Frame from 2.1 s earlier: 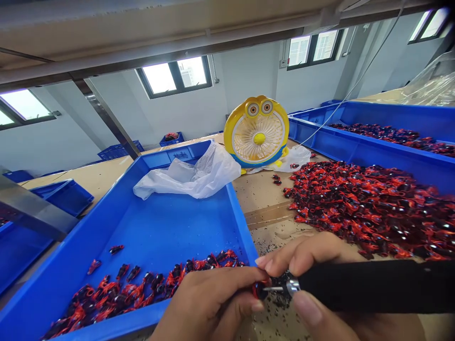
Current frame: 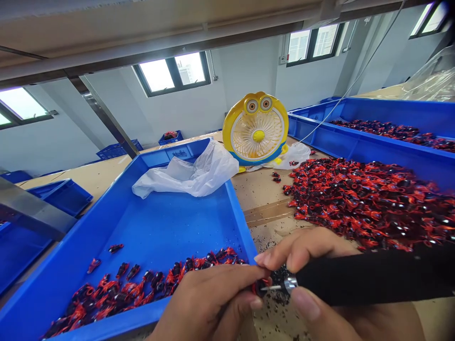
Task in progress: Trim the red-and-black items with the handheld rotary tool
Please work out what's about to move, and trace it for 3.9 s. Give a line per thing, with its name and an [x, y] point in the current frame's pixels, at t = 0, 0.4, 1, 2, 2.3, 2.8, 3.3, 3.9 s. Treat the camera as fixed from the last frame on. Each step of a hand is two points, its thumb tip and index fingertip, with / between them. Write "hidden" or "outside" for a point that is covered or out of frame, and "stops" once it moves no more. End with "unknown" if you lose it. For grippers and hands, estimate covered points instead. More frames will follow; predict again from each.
black handheld rotary tool: [361, 278] [352, 282] [353, 284] [374, 289] [367, 285] hidden hidden [392, 263]
right hand: [283, 281]/[291, 275] [277, 278]/[285, 276] [277, 281]/[284, 275] [307, 282]/[304, 276] [299, 277]/[293, 274] unknown

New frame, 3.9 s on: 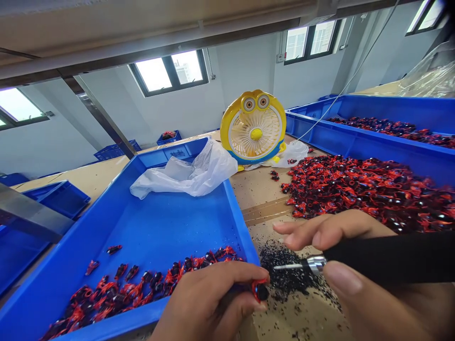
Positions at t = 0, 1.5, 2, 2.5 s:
black handheld rotary tool: [387, 259] [319, 241] [316, 234] [313, 228]
small red-and-black plastic part: [260, 291] hidden [335, 141] hidden
right hand: [327, 257]/[321, 252] [273, 252]/[282, 242] unknown

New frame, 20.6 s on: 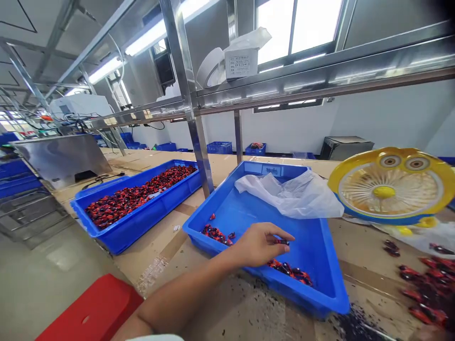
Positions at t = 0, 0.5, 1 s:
black handheld rotary tool: hidden [413, 269] [441, 313]
small red-and-black plastic part: [283, 242] [293, 242] [301, 252]
left hand: [294, 245]/[293, 238] [308, 246]/[304, 245] [310, 261]/[305, 247]

